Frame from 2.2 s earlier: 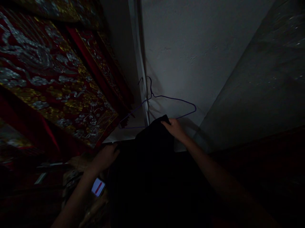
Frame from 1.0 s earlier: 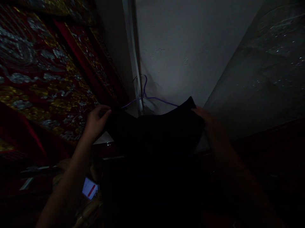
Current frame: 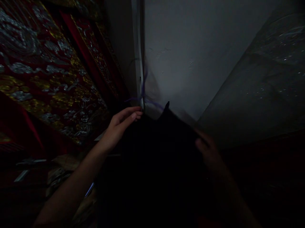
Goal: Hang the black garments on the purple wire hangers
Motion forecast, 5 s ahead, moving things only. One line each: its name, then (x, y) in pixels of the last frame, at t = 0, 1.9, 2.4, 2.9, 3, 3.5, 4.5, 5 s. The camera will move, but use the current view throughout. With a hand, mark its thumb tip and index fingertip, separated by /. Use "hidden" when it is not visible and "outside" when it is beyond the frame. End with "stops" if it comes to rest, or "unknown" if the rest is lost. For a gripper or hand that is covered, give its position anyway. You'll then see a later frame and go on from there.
black garment: (157, 155) (150, 145) (141, 140) (144, 140) (144, 140) (145, 141) (138, 144) (144, 169)
left hand: (135, 113)/(139, 109) (132, 139)/(132, 140) (135, 150)/(135, 150) (147, 156)/(144, 155) (146, 155)/(145, 157) (146, 147)/(145, 144) (111, 135)/(113, 137) (139, 140)/(141, 142)
right hand: (180, 150)/(174, 137) (182, 131)/(189, 128) (140, 148)/(140, 154) (142, 152)/(143, 162) (141, 150)/(142, 159) (145, 112)/(143, 121) (145, 145)/(146, 154) (144, 148)/(144, 143)

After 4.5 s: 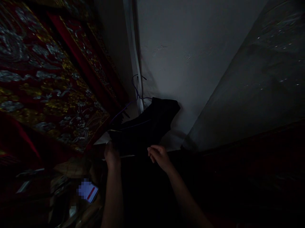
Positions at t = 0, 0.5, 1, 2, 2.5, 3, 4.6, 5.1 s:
black garment: (141, 146) (148, 171) (151, 160) (146, 156) (151, 153) (150, 149) (146, 151) (143, 151)
left hand: (112, 139)/(114, 140) (141, 142)/(143, 144) (140, 158)/(143, 154) (116, 117)/(121, 112) (111, 110)/(111, 109) (119, 110)/(117, 111) (108, 147)/(118, 139) (136, 159)/(134, 158)
right hand: (147, 146)/(149, 155) (147, 149)/(146, 144) (153, 121)/(146, 115) (167, 121)/(164, 110) (177, 107)/(174, 111) unknown

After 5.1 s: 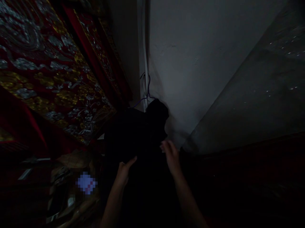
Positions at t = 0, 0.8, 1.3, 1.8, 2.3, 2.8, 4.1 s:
black garment: (144, 149) (143, 141) (144, 142) (146, 148) (140, 143) (144, 142) (139, 161)
left hand: (137, 156)/(134, 155) (140, 159)/(133, 150) (146, 153)/(145, 156) (143, 122)/(146, 120) (123, 111)/(124, 111) (130, 139)/(131, 141) (120, 156)/(123, 150)
right hand: (164, 142)/(163, 145) (144, 154)/(144, 163) (151, 117)/(151, 125) (145, 120)/(145, 128) (144, 130)/(144, 136) (150, 144)/(151, 152) (151, 121)/(149, 121)

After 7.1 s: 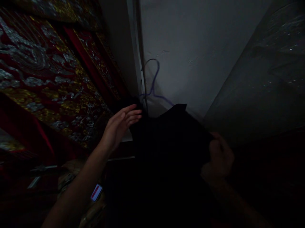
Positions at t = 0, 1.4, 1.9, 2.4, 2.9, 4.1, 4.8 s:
black garment: (167, 155) (154, 148) (150, 140) (149, 141) (146, 143) (149, 149) (141, 145)
purple wire hanger: (152, 96) (144, 102) stops
left hand: (127, 110)/(137, 106) (147, 144)/(148, 136) (151, 157)/(144, 149) (149, 158)/(149, 154) (150, 153)/(151, 153) (148, 118)/(148, 118) (111, 110)/(111, 111)

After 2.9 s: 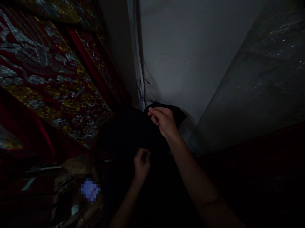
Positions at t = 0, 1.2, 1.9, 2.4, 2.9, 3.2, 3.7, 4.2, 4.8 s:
black garment: (145, 142) (148, 148) (140, 144) (145, 162) (149, 174) (153, 160) (141, 164) (146, 163) (147, 157)
left hand: (149, 153)/(150, 153) (147, 118)/(147, 118) (111, 110)/(111, 110) (129, 147)/(128, 148) (145, 144)/(146, 144) (142, 163)/(144, 155) (113, 143)/(114, 145) (122, 131)/(122, 135) (120, 116)/(124, 113)
right hand: (150, 107)/(150, 115) (149, 115)/(151, 121) (146, 131)/(149, 136) (155, 145)/(156, 152) unknown

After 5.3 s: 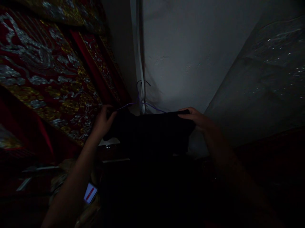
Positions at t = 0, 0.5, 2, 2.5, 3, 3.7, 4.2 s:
black garment: (150, 152) (151, 150) (155, 142) (153, 152) (140, 147) (147, 142) (147, 149)
purple wire hanger: (142, 104) (143, 104) (161, 91) (149, 106) stops
left hand: (117, 113)/(116, 110) (121, 113)/(119, 112) (114, 141)/(126, 144) (125, 157)/(127, 158) (132, 159)/(136, 164) (148, 158)/(149, 160) (139, 129)/(138, 119)

